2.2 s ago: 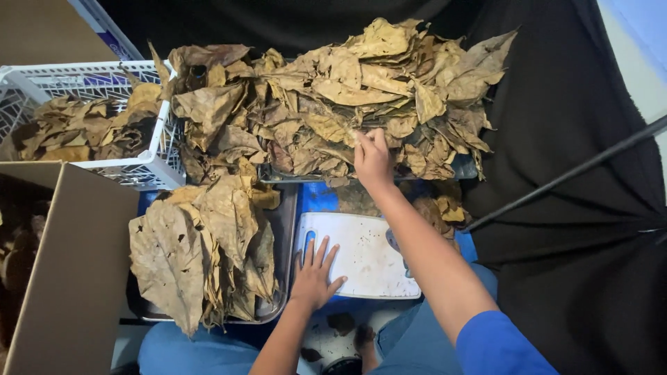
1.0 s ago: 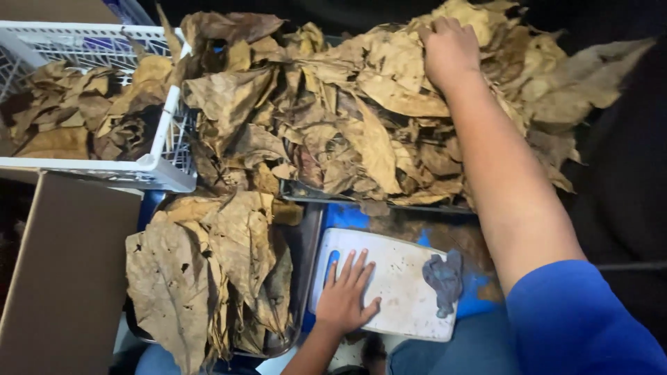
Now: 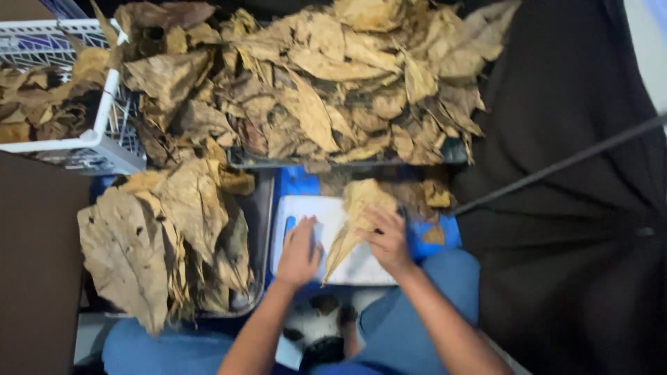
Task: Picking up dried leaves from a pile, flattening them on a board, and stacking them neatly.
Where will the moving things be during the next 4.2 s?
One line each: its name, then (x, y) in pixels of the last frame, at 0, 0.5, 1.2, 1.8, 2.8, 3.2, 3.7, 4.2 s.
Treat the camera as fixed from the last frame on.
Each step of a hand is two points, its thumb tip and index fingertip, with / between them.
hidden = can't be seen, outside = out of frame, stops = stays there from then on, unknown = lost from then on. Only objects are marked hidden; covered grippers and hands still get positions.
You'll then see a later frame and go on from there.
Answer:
small tan dried leaf with holes: (360, 217) (330, 232) (336, 233) (336, 231) (325, 222) (322, 230) (322, 234) (327, 228)
crumpled blue-grey cloth: (386, 226) (386, 226) (386, 226) (377, 219) (333, 229) (333, 210) (340, 210) (335, 238)
left hand: (317, 246)/(316, 221) (330, 275)/(330, 263) (327, 265)/(330, 253) (330, 267)/(335, 250) (332, 272)/(325, 250) (344, 276)/(330, 242) (333, 273)/(329, 246) (332, 274)/(324, 249)
right hand: (362, 229)/(355, 233) (341, 246)/(335, 249) (359, 256)/(348, 253) (385, 238)/(377, 213) (335, 238)/(336, 232) (333, 218)/(331, 202) (335, 206)/(345, 202) (334, 251)/(329, 233)

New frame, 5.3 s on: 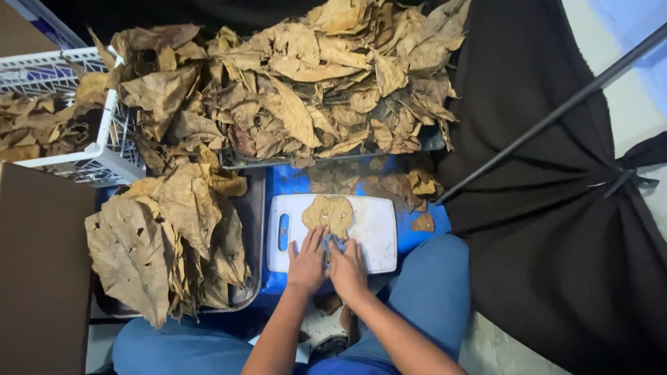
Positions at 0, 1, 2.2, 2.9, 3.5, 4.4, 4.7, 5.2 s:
small tan dried leaf with holes: (328, 221) (325, 213) (331, 229) (337, 233) (333, 227) (333, 230) (335, 226) (339, 212)
crumpled blue-grey cloth: (333, 245) (328, 221) (344, 217) (321, 213) (339, 194) (335, 189) (341, 186) (326, 217)
right hand: (327, 259)/(332, 242) (322, 228)/(323, 213) (344, 212)/(349, 203) (324, 218)/(320, 207) (338, 205)/(338, 193) (334, 195)/(328, 188) (341, 198)/(338, 184) (333, 226)/(321, 216)

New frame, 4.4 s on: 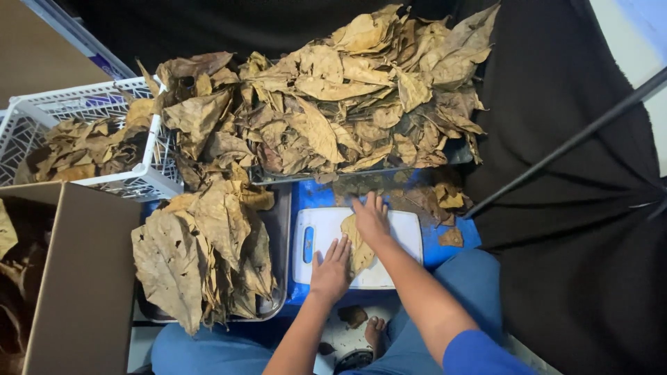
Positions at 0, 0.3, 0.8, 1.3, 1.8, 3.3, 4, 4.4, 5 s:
small tan dried leaf with holes: (356, 246) (358, 243) (363, 228) (362, 244) (364, 231) (378, 241) stops
crumpled blue-grey cloth: (360, 205) (365, 203) (349, 233) (335, 205) (362, 246) (346, 256) (358, 236) (362, 246) (363, 246)
left hand: (351, 274)/(349, 243) (350, 274)/(349, 242) (351, 273)/(345, 241) (352, 273)/(346, 242) (354, 273)/(347, 242) (331, 266)/(332, 266) (340, 263)/(334, 252) (340, 255)/(332, 251) (346, 260)/(348, 246)
right hand: (359, 211)/(352, 204) (365, 214)/(362, 201) (356, 242)/(345, 232) (341, 218)/(331, 201) (365, 257)/(354, 248) (350, 262)/(341, 259) (359, 236)/(358, 223) (361, 243)/(363, 229) (362, 242)/(363, 231)

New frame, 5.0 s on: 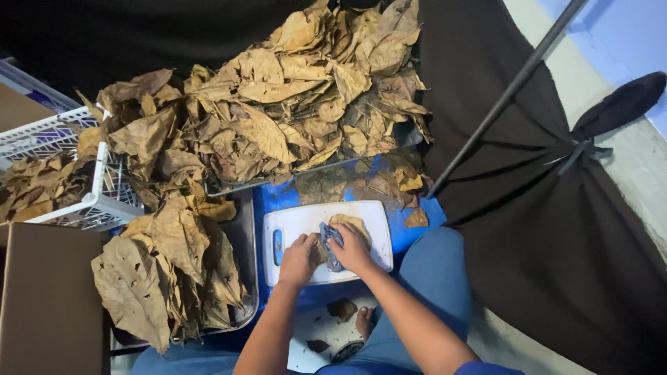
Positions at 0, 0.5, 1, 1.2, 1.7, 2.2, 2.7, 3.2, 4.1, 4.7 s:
small tan dried leaf with holes: (344, 234) (343, 234) (337, 238) (335, 238) (340, 229) (335, 235) (343, 232) (335, 230) (337, 226) (320, 224)
crumpled blue-grey cloth: (331, 244) (331, 243) (333, 243) (333, 243) (307, 252) (337, 246) (309, 262) (327, 250) (323, 253) (348, 217)
left hand: (316, 260)/(317, 246) (320, 256)/(317, 249) (304, 260)/(304, 257) (304, 263)/(306, 254) (307, 266)/(302, 258) (310, 268)/(305, 250) (309, 272)/(305, 249) (310, 270)/(303, 248) (305, 268)/(301, 242) (316, 272)/(304, 247)
right hand: (329, 240)/(330, 229) (330, 239)/(330, 228) (331, 239)/(332, 227) (331, 239)/(331, 227) (307, 261)/(302, 256) (335, 240)/(329, 230) (315, 273)/(304, 270) (328, 247)/(320, 233) (324, 255)/(314, 242) (359, 214)/(356, 201)

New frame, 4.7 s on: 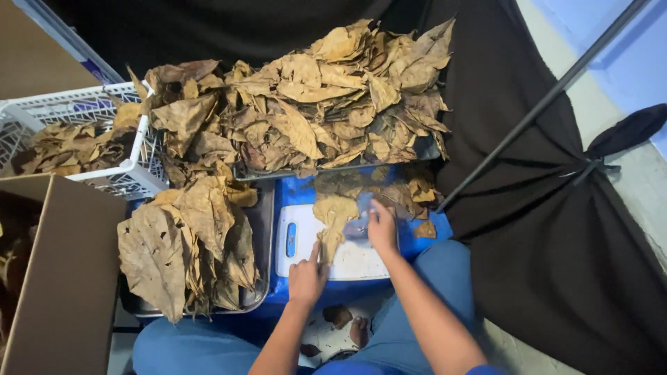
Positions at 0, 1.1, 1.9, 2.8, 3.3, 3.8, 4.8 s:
small tan dried leaf with holes: (333, 221) (337, 220) (346, 226) (340, 224) (338, 222) (331, 229) (329, 234)
crumpled blue-grey cloth: (360, 219) (351, 251) (359, 254) (366, 212) (322, 247) (342, 213) (334, 220)
left hand: (325, 265)/(316, 241) (335, 259)/(336, 249) (339, 261)/(338, 260) (336, 266)/(345, 253) (327, 271)/(325, 264) (335, 270)/(329, 242) (329, 272)/(319, 249)
right hand: (371, 217)/(369, 205) (359, 262)/(349, 242) (364, 259)/(355, 248) (365, 222)/(366, 211) (333, 255)/(327, 243) (348, 222)/(348, 212) (341, 231)/(336, 219)

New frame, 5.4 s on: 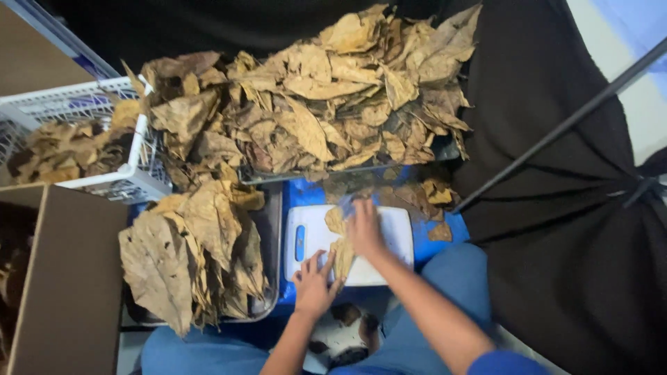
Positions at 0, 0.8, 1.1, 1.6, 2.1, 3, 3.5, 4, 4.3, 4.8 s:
small tan dried leaf with holes: (340, 237) (342, 223) (340, 230) (343, 220) (340, 230) (359, 225) (350, 229) (347, 236) (351, 231) (359, 236)
crumpled blue-grey cloth: (351, 211) (323, 232) (327, 225) (335, 253) (355, 196) (374, 215) (408, 216) (408, 216) (408, 216) (402, 209)
left hand: (342, 281)/(332, 252) (340, 278)/(320, 252) (337, 280)/(326, 255) (333, 280)/(323, 249) (343, 278)/(328, 243) (351, 276)/(349, 239) (340, 278)/(325, 234) (329, 272)/(330, 247) (339, 281)/(342, 254) (338, 288)/(350, 264)
right hand: (352, 220)/(352, 205) (329, 247)/(324, 231) (333, 233)/(329, 218) (342, 264)/(338, 247) (353, 221)/(352, 193) (372, 224)/(375, 214) (365, 206)/(368, 202) (348, 230)/(348, 228) (365, 254)/(358, 244) (402, 227)/(389, 207)

